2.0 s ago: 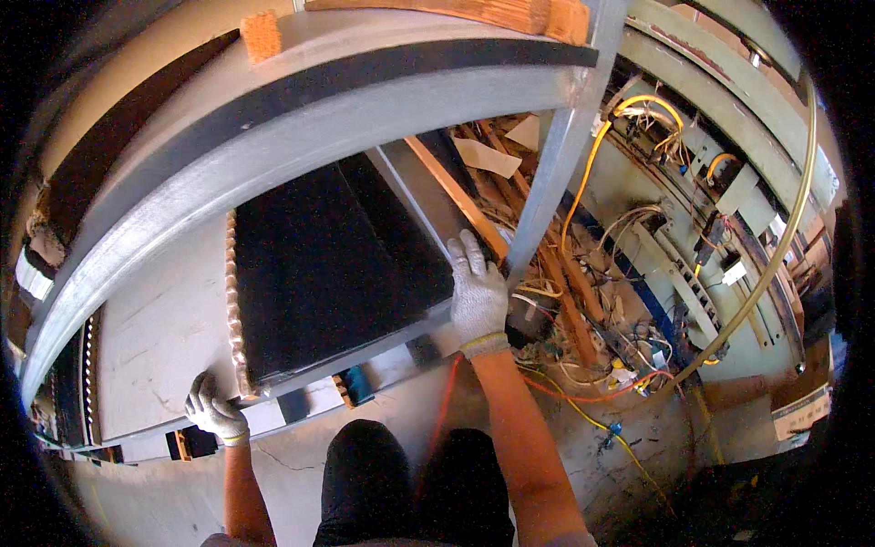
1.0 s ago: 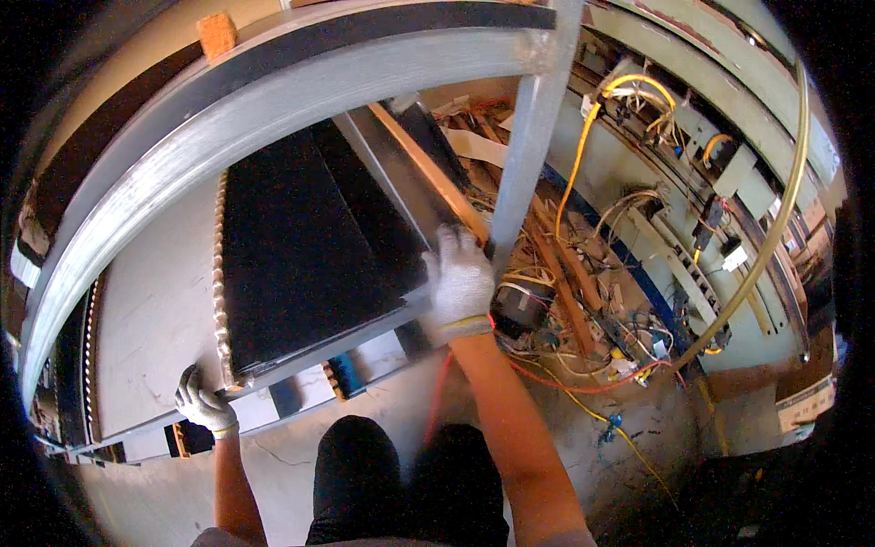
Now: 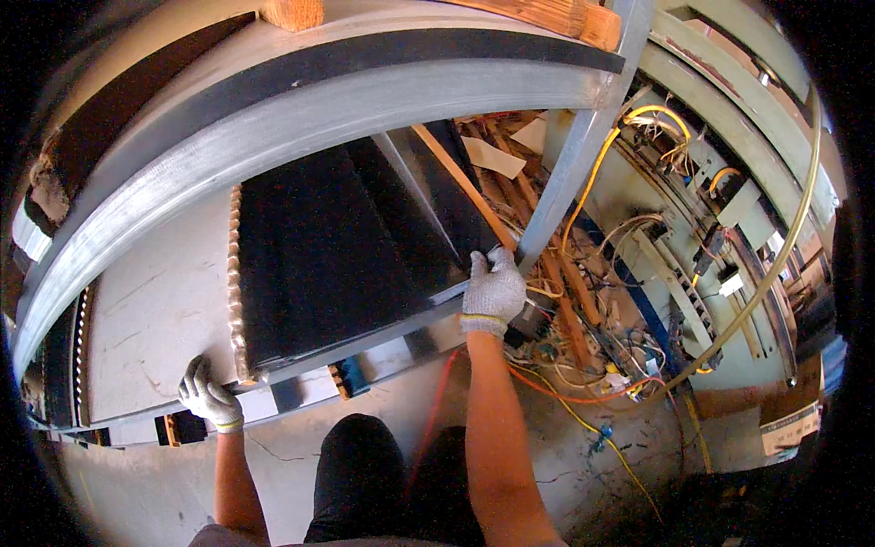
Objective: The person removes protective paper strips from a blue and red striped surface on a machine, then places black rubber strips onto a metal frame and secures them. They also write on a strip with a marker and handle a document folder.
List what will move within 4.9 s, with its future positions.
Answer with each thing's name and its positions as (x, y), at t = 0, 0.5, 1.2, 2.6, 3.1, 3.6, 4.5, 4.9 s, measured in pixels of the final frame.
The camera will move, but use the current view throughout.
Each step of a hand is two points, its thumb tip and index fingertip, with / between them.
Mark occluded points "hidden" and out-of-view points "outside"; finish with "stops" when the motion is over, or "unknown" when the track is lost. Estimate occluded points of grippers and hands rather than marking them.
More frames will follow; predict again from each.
wooden strip with black sheet attached: (465, 187) (459, 184) (460, 188) (497, 209) hidden hidden hidden hidden
left hand: (210, 378)/(203, 360) (211, 378)/(204, 361) (210, 378)/(204, 361) (248, 508)/(234, 483) (130, 532)/(123, 509) unknown

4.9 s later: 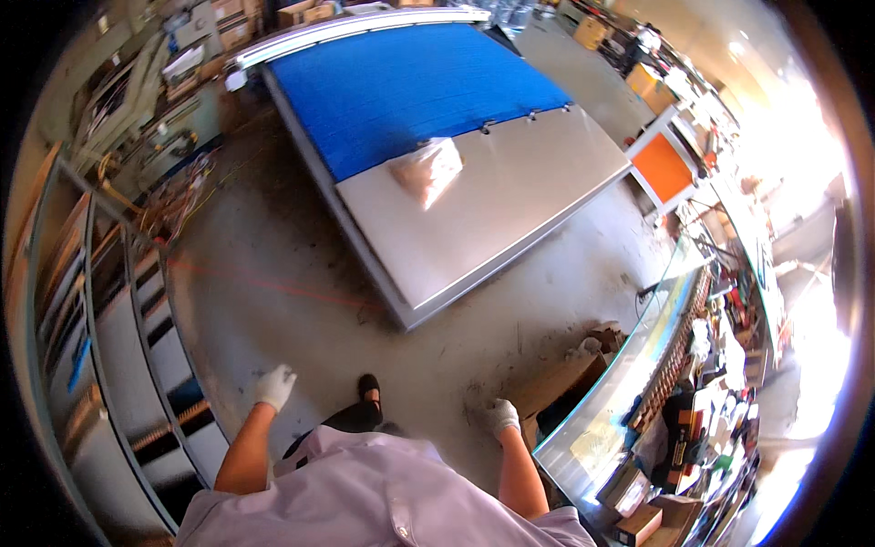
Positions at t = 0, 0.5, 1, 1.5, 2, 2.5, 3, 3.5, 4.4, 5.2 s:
clear plastic bag of rubber bands: (428, 171) (428, 171) (425, 165) (462, 167) stops
left hand: (296, 377)/(288, 371) (422, 211)/(417, 188) (441, 178)/(435, 176) (477, 187)/(469, 171) (562, 222)/(552, 199) (618, 177)/(613, 165) (617, 157)/(607, 150) (557, 91)/(552, 94) (485, 18)/(487, 23) (414, 2)/(413, 4)
right hand: (481, 408)/(487, 405) (526, 348)/(532, 348) (456, 181)/(451, 175) (502, 177)/(500, 178) (619, 215)/(619, 219) (641, 204)/(640, 207) (639, 163)/(638, 164) (593, 84)/(591, 86) (485, 23)/(484, 26) (396, 14)/(394, 14)

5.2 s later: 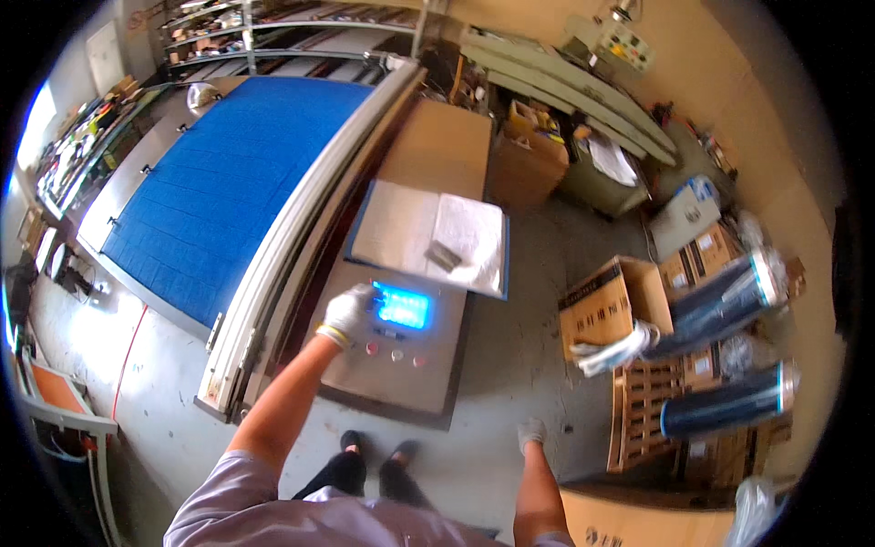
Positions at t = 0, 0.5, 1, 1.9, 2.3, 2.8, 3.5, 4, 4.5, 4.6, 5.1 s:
open blue document folder: (431, 237) (430, 228) (435, 191) (209, 477) hidden hidden hidden hidden hidden hidden hidden
small dark rectangular box: (443, 256) (447, 263) (438, 272) (404, 304) hidden hidden hidden hidden hidden hidden hidden
left hand: (381, 303)/(377, 294) (450, 264)/(449, 264) (450, 287)/(444, 278) (283, 518)/(271, 493) outside unknown
right hand: (520, 427)/(524, 425) (488, 287)/(478, 297) (504, 236)/(496, 237) (381, 426)/(378, 388) (167, 536)/(160, 530) unknown

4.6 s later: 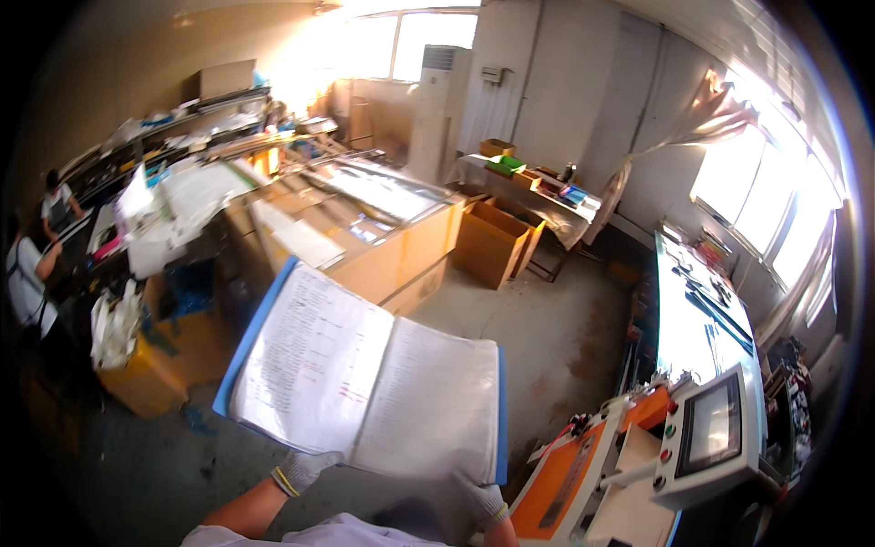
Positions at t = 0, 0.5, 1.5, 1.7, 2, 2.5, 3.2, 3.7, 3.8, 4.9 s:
open blue document folder: (372, 390) (506, 252) (639, 217) (644, 215) (666, 219) (688, 243) (700, 285) (701, 283) (701, 282) (700, 263)
left hand: (340, 456)/(337, 435) (462, 299)/(465, 296) (617, 229)/(618, 231) (623, 227)/(624, 227) (651, 226)/(652, 228) (676, 243)/(676, 245) (690, 276)/(689, 279) (690, 266)/(692, 267) (690, 265)/(692, 266) (669, 250)/(670, 251)
right hand: (447, 473)/(452, 455) (537, 313)/(537, 312) (648, 253)/(646, 259) (654, 258)/(653, 262) (655, 282)/(653, 287) (658, 273)/(655, 279) (653, 273)/(651, 272) stops

